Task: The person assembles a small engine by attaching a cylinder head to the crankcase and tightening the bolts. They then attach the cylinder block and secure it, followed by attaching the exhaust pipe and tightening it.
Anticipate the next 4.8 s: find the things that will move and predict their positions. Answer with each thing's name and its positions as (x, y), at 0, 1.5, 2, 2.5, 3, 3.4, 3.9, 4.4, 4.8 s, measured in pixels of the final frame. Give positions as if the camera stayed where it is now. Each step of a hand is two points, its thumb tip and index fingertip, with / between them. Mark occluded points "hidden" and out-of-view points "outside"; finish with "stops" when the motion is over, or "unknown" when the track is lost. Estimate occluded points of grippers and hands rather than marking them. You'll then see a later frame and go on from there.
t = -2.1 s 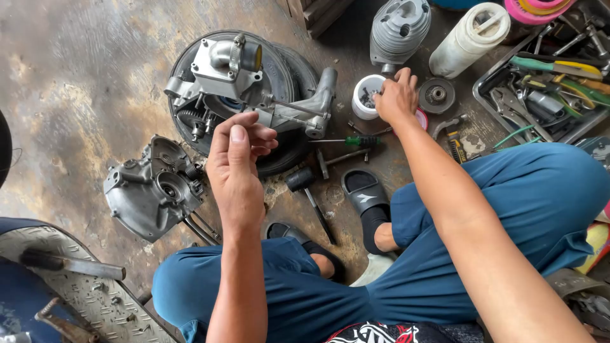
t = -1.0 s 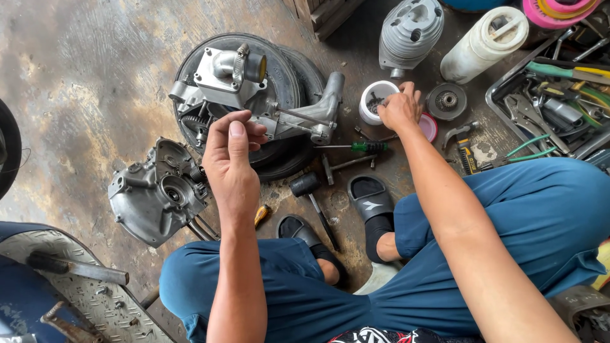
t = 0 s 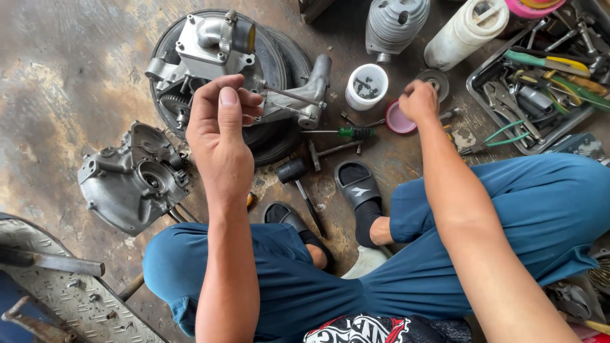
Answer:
translucent white inner lid: (401, 117) (358, 84) (359, 84) (360, 82) stops
left hand: (228, 91)/(239, 80) (143, 113)/(154, 97) (125, 118)/(149, 102) (221, 105)/(238, 97) (252, 96)/(267, 87) (243, 95)/(257, 84) (224, 95)/(239, 84) (231, 95)/(245, 87) (236, 97)/(248, 87)
right hand: (405, 98)/(407, 92) (350, 92)/(362, 93) (347, 85)/(352, 72) (347, 85)/(355, 76) (349, 84)/(356, 74) (352, 83)/(360, 70) (352, 85)/(360, 70) (352, 88)/(360, 69) (353, 81)/(364, 70)

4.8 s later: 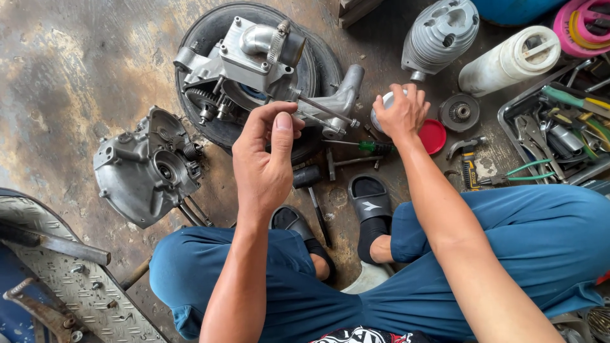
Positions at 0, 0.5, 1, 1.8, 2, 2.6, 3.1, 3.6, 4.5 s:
white plastic jar: (383, 111) (383, 111) (383, 111) (383, 111) (383, 111) (383, 111) (383, 111) (379, 108) (393, 97)
red jar lid: (432, 136) (432, 136) (432, 136) (440, 104) (412, 96) (386, 118) (384, 113) (388, 110) (416, 89)
translucent white inner lid: (391, 102) (388, 101) (394, 117) (394, 117) (394, 117) hidden hidden hidden hidden
left hand: (285, 116)/(296, 106) (272, 111)/(292, 103) (265, 127)/(291, 114) (217, 124)/(244, 109) (221, 126)/(245, 114) (208, 137)/(230, 121) (202, 144)/(222, 125) (193, 143)/(216, 126) (415, 146)/(416, 96)
right hand: (379, 99)/(391, 88) (378, 95)/(391, 87) (439, 91)/(434, 86) (425, 111)/(455, 92) (406, 95)/(435, 94) (382, 136)/(396, 95) (377, 128)/(395, 89) (376, 126)/(406, 90) (385, 113)/(443, 76)

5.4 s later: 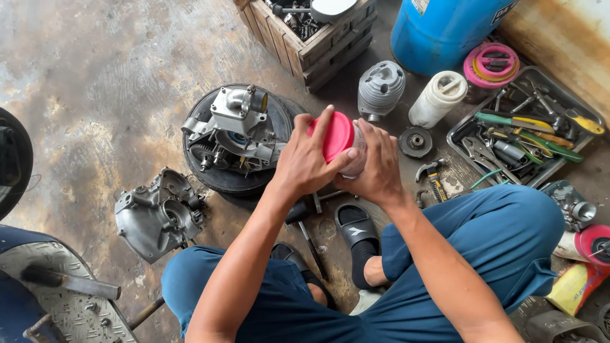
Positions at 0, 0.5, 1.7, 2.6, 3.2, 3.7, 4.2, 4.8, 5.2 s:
white plastic jar: (350, 148) (345, 153) (334, 150) (347, 172) (350, 128) (364, 143) (365, 141) (358, 141) (358, 141)
red jar lid: (333, 136) (329, 141) (309, 145) (327, 160) (345, 111) (363, 132) (372, 133) stops
left hand: (354, 152)/(331, 107) (344, 155)/(327, 111) (312, 128)/(299, 113) (338, 172)/(343, 126) (201, 100)/(198, 80) (159, 130)/(159, 116) (168, 130)/(159, 116) (148, 128)/(159, 118) (163, 118)/(173, 112)
right hand: (339, 166)/(359, 121) (330, 180)/(362, 116) (323, 174)/(338, 129) (346, 207)/(343, 147) (348, 139)/(369, 89) (363, 155)/(387, 120) (367, 153)/(399, 126) (334, 132)/(336, 130) (311, 141)/(309, 144)

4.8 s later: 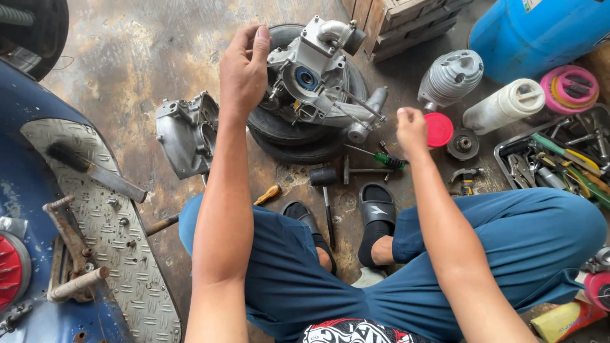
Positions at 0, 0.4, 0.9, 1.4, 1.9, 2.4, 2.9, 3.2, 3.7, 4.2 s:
silver engine crankcase with swing arm: (311, 82) (314, 82) (307, 88) (315, 87) (312, 87) (320, 76) (325, 84) (326, 88) stops
left hand: (264, 33)/(268, 29) (267, 32)/(267, 32) (278, 26)/(273, 26) (277, 55)/(289, 62) (268, 49)/(284, 56) (259, 44)/(277, 47) (264, 32)/(283, 35) (275, 36)/(293, 47) (269, 55)/(295, 59) (271, 57)/(302, 65)
right hand: (402, 112)/(402, 111) (372, 114)/(366, 118) (369, 110)/(360, 115) (392, 92)/(406, 104) (404, 88)/(433, 101) (435, 63)/(466, 75) (435, 85)/(456, 92) (419, 102)/(444, 117) (402, 108)/(443, 118) (398, 106)/(432, 83)

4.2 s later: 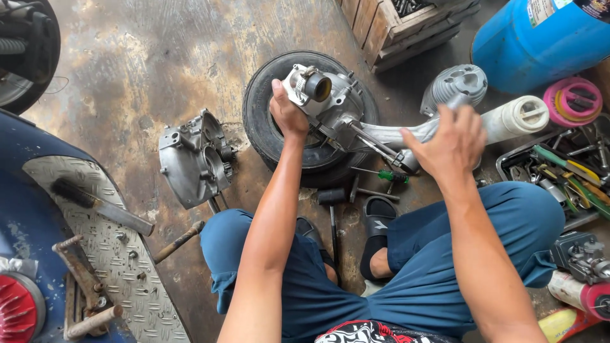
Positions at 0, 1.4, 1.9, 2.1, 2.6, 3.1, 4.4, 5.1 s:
silver engine crankcase with swing arm: (332, 114) (414, 136) (588, 172) (576, 167) (578, 168) (562, 193) (500, 168) (344, 90)
left hand: (273, 82)/(304, 86) (368, 57)/(383, 91) outside/(573, 102) (601, 74)/(556, 114) outside/(582, 112) (565, 76)/(561, 73) (402, 124)/(428, 137) (308, 104)/(324, 98)
right hand: (404, 129)/(438, 107) (400, 163)/(438, 103) (547, 199)/outside (558, 180)/outside (543, 175)/outside (543, 199)/outside (527, 195)/(603, 184) (352, 104)/(352, 42)

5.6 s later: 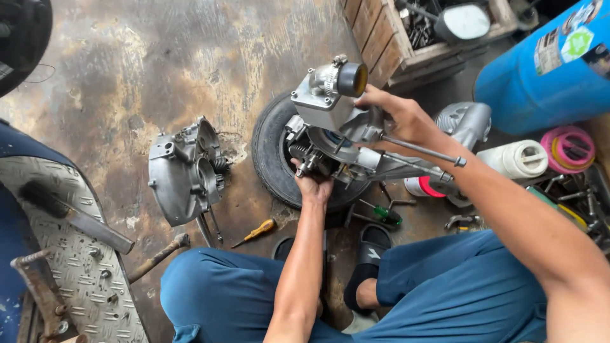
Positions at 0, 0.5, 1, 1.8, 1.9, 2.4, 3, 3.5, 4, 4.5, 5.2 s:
silver engine crankcase with swing arm: (343, 135) (344, 136) (335, 146) (343, 159) (336, 153) (333, 146) (325, 146) (337, 140) (357, 139) (350, 138) (364, 154)
left hand: (295, 151)/(313, 141) (294, 166)/(315, 154) (287, 151)/(277, 135) (288, 149)/(313, 152) (290, 147)/(301, 136) (301, 142)/(303, 137) (271, 148)/(280, 160) (287, 134)/(305, 135) (324, 134)/(330, 117) (301, 140)/(311, 126) (334, 140)/(330, 125)
right hand: (354, 148)/(354, 103) (360, 147)/(362, 97) (348, 164)/(339, 114) (360, 184)/(347, 133) (359, 175)/(346, 125) (402, 192)/(406, 194) (379, 174)/(391, 162) (392, 155)/(393, 148) (397, 152)/(399, 148) (387, 152)/(390, 149) (392, 163)/(380, 165)

